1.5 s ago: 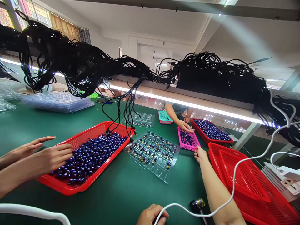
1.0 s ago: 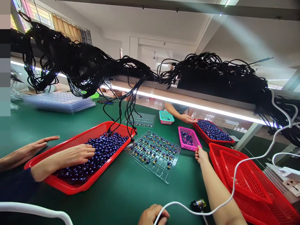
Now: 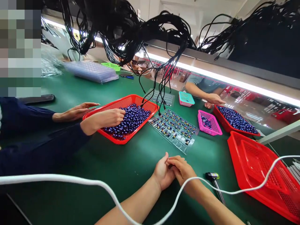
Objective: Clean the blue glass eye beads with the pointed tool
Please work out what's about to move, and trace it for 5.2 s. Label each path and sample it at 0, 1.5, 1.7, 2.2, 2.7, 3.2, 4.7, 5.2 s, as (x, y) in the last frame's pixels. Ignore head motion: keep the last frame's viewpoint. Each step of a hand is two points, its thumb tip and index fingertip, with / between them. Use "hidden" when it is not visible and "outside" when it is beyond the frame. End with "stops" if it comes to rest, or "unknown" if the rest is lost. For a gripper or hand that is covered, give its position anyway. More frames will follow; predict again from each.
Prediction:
handful of blue glass eye beads: hidden (176, 164) (176, 164) (175, 164) (175, 164) (175, 165) (172, 169) (172, 170)
left hand: (168, 152)/(180, 157) (170, 152)/(179, 154) (169, 151)/(179, 153) (168, 151)/(179, 153) (170, 152)/(178, 154) (172, 153)/(180, 154) (175, 155)/(183, 160) (175, 154)/(182, 159)
right hand: (173, 169)/(166, 164) (183, 169)/(181, 169) (184, 168)/(182, 167) (181, 169)/(180, 162) (178, 169)/(176, 163) (178, 168)/(176, 160) (176, 167)/(171, 168) (177, 167)/(172, 167)

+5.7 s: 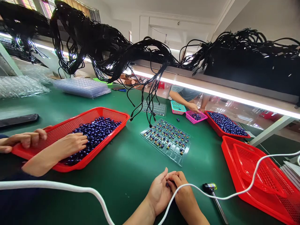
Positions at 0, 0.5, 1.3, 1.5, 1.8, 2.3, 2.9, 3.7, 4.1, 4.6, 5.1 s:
handful of blue glass eye beads: (168, 184) (168, 185) (168, 185) (168, 185) (169, 185) (170, 184) (172, 182) (172, 182) (171, 180) stops
right hand: (172, 181)/(167, 182) (172, 182)/(167, 181) (172, 182)/(168, 181) (172, 182)/(168, 181) (171, 180)/(168, 180) (172, 181)/(168, 180) (175, 178)/(171, 177) (174, 178)/(170, 178) (175, 178)/(172, 175) stops

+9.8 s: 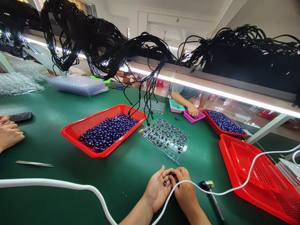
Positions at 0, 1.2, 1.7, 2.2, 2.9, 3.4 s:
left hand: (165, 165)/(172, 168) (161, 163)/(171, 165) (162, 163)/(171, 166) (162, 164)/(171, 168) (183, 189)/(183, 179) (188, 208)/(191, 195)
right hand: (173, 176)/(170, 173) (174, 175)/(172, 170) (174, 177)/(171, 174) (168, 183)/(164, 180) (174, 178)/(164, 178) (176, 196)/(177, 198)

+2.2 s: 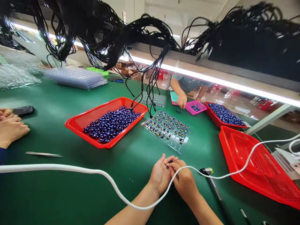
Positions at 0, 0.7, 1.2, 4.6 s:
left hand: (165, 154)/(174, 157) (186, 175)/(186, 166) (191, 190)/(193, 180) (178, 172)/(182, 173)
right hand: (171, 170)/(167, 167) (177, 166)/(168, 166) (179, 181)/(180, 183) (190, 213)/(183, 204)

